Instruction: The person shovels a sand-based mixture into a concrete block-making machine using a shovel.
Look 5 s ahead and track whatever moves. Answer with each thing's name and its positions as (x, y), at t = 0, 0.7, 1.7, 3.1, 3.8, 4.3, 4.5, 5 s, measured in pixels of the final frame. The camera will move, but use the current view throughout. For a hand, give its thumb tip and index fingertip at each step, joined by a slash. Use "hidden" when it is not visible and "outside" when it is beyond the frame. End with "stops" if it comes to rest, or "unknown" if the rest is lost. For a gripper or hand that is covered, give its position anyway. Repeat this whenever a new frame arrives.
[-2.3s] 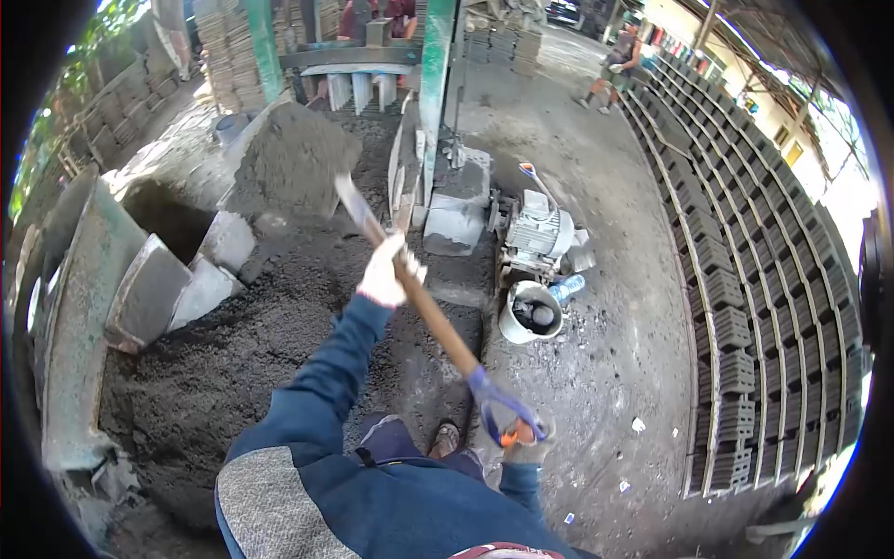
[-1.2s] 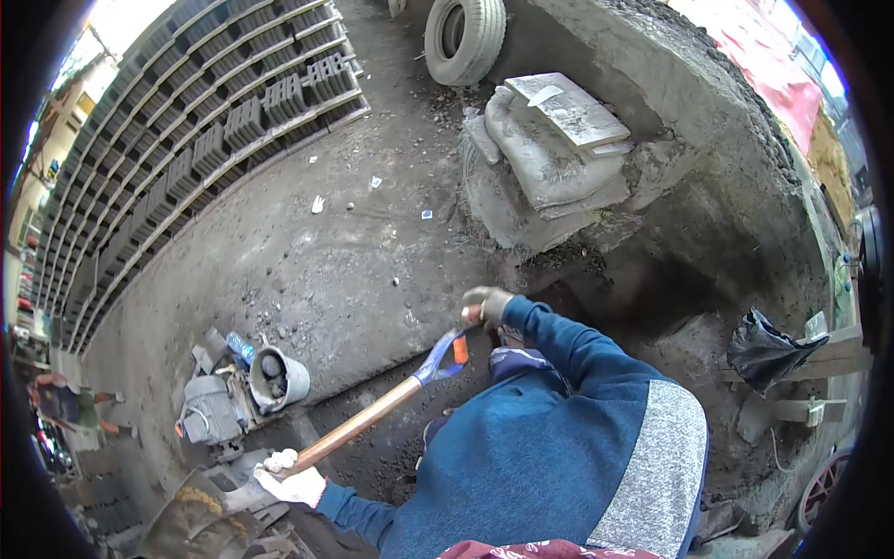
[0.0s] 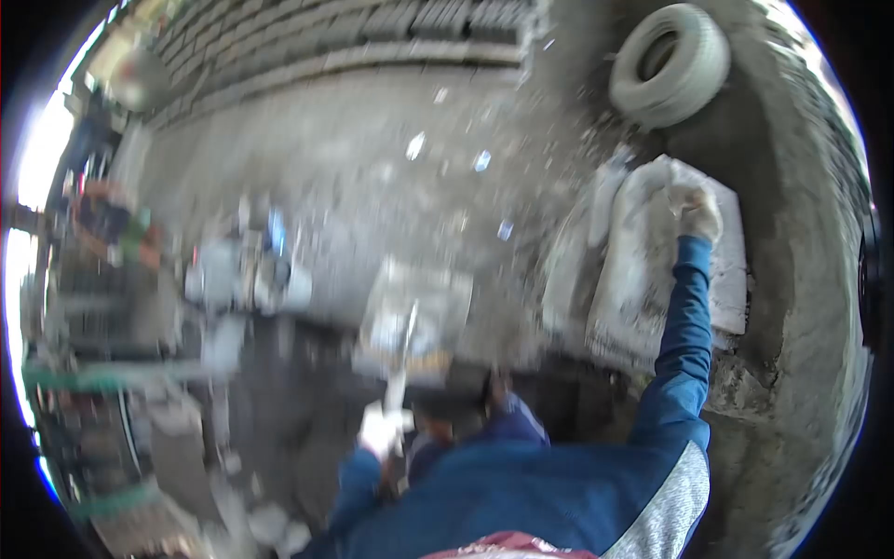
shovel with wooden shaft and purple grip: (398, 377) (336, 435) (327, 466) (331, 467) (314, 466) (286, 452) (280, 451) (285, 460)
small metal trowel with orange handle: hidden (316, 407) (294, 408) (287, 415) (295, 424) (271, 410) (256, 437) (254, 425)
left hand: (410, 420)/(406, 418) (345, 458)/(343, 446) (339, 489)/(338, 481) (347, 487)/(343, 480) (326, 486)/(322, 478) (302, 476)/(300, 467) (292, 474)/(287, 464) (299, 486)/(296, 475)
right hand: (693, 193)/(694, 185) (354, 365)/(351, 359) (319, 369)/(324, 360) (318, 366)/(321, 369) (323, 379)/(324, 376) (305, 370)/(307, 368) (281, 398)/(285, 395) (280, 379)/(275, 379)

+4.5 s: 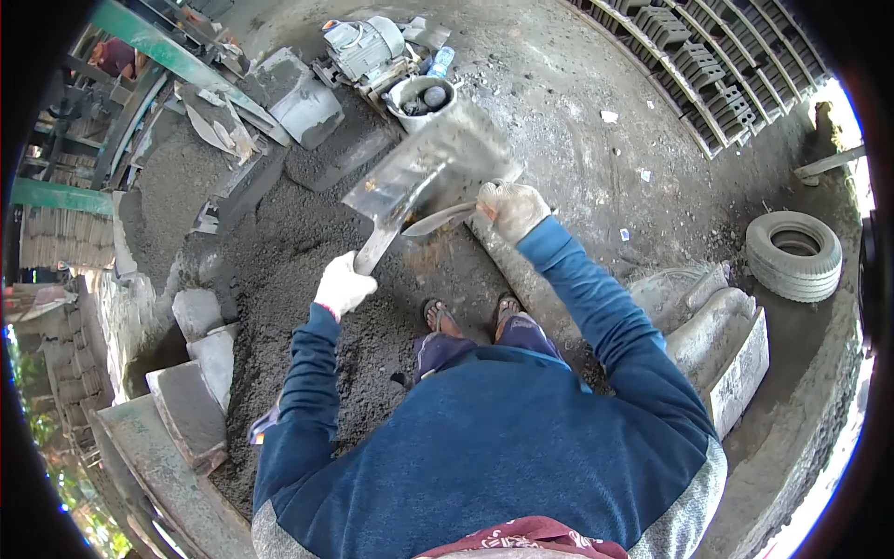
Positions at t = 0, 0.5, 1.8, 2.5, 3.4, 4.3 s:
shovel with wooden shaft and purple grip: (374, 249) (379, 263) (382, 252) (435, 255) (411, 130) (255, 211)
small metal trowel with orange handle: (447, 217) (467, 203) (502, 206) (536, 235) (645, 317) hidden
left hand: (370, 284)/(365, 269) (374, 304)/(372, 288) (375, 284)/(364, 273) (424, 293)/(419, 278) (461, 172)/(455, 154) (225, 196)/(233, 197)
right hand: (483, 201)/(488, 202) (499, 183)/(497, 178) (523, 195)/(526, 196) (575, 209)/(580, 207) (655, 312)/(655, 311) (465, 244)/(468, 242)

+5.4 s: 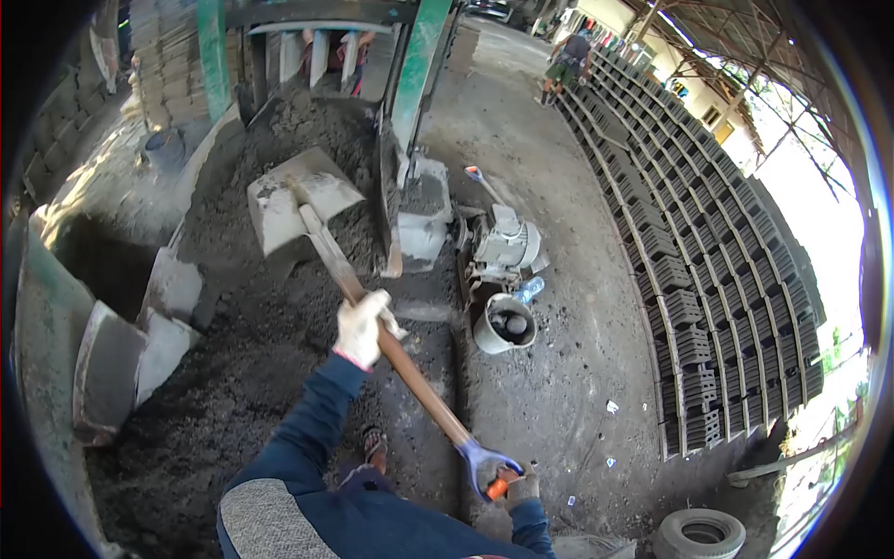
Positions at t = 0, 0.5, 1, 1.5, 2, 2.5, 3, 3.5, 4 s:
shovel with wooden shaft and purple grip: (363, 307) (413, 444) (403, 456) (349, 308) (466, 304) (402, 204) (354, 228) (423, 279) (332, 235)
left hand: (383, 294)/(382, 299) (435, 459)/(429, 455) (384, 418)/(407, 422) (335, 236)/(353, 256) (411, 246)/(440, 268) (321, 202)/(360, 202) (323, 181)/(325, 189) (379, 238)/(400, 249) (289, 213)/(312, 218)
right hand: (502, 469)/(506, 466) outside outside (394, 438)/(399, 434) (696, 393)/(704, 382) (743, 151)/(729, 110) (488, 290)/(496, 286) (717, 332)/(717, 282) (526, 265)/(547, 226)

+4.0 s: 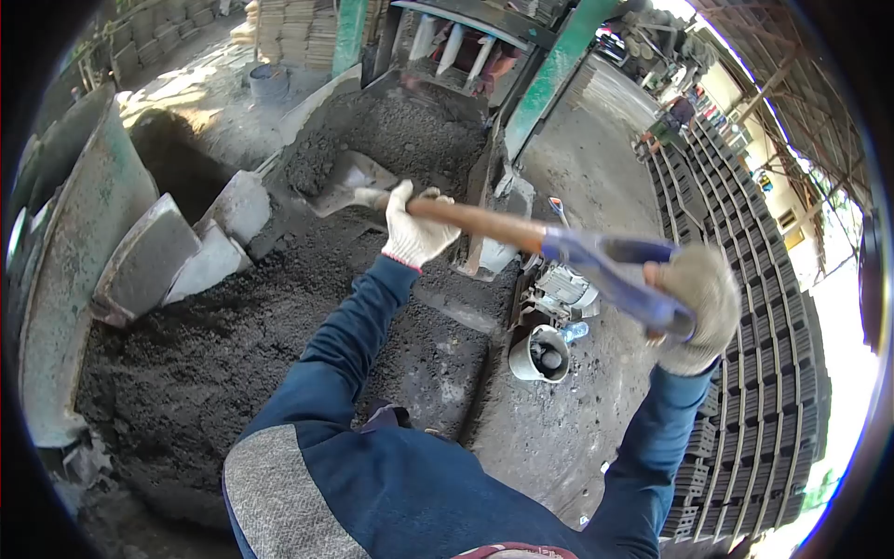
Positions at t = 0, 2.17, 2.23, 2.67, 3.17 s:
shovel with wooden shaft and purple grip: (464, 217) (404, 422) (403, 430) (385, 370) (389, 420)
left hand: (409, 183)/(430, 195) (401, 407)/(403, 410) (402, 415)/(404, 416) (428, 366)/(430, 372) (399, 403)/(405, 410)
right hand: (634, 295)/(657, 271) (510, 430)/(501, 436) (506, 459)/(505, 455) (494, 454)/(492, 456) (510, 443)/(511, 445)

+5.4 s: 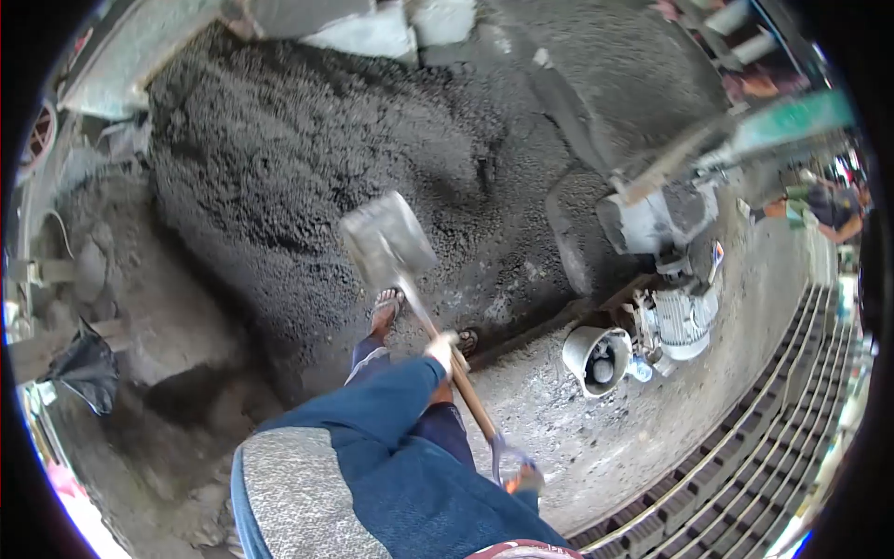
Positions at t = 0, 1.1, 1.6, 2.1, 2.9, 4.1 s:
shovel with wooden shaft and purple grip: (437, 340) (368, 295) (717, 249) (448, 202) (310, 275) (343, 323)
left hand: (455, 334)/(456, 342) (403, 308)/(403, 317) (733, 219)/(717, 223) (454, 155)/(457, 183) (332, 266)/(336, 272) (353, 307)/(357, 313)
right hand: (502, 482)/(518, 470) (446, 447)/(438, 441) (556, 495)/(567, 503) (560, 417)/(567, 411) (501, 381)/(492, 376) (459, 427)/(460, 428)

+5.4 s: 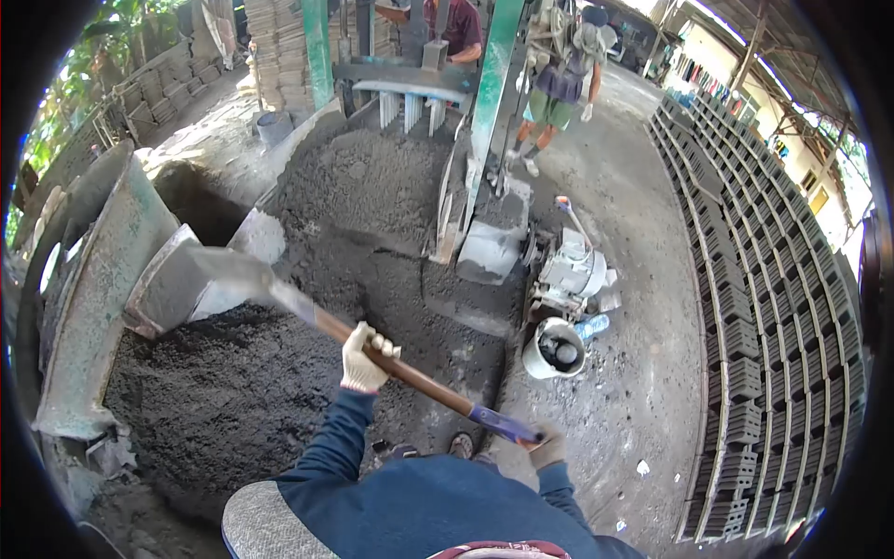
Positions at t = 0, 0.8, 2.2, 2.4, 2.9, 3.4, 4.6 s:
shovel with wooden shaft and purple grip: (360, 345) hidden (433, 375) (426, 378) (379, 279) (398, 286) (459, 338)
left hand: (363, 325)/(369, 338) (223, 440)/(271, 429) (420, 352)/(425, 359) (435, 366)/(438, 370) (384, 273)/(387, 276) (393, 263)/(392, 265) (462, 339)/(462, 345)
right hand: (521, 437)/(526, 430) (447, 394)/(460, 388) (533, 425)/(538, 429) (554, 436)/(548, 439) (449, 325)/(447, 326) (430, 308)/(426, 305) (493, 369)/(498, 369)

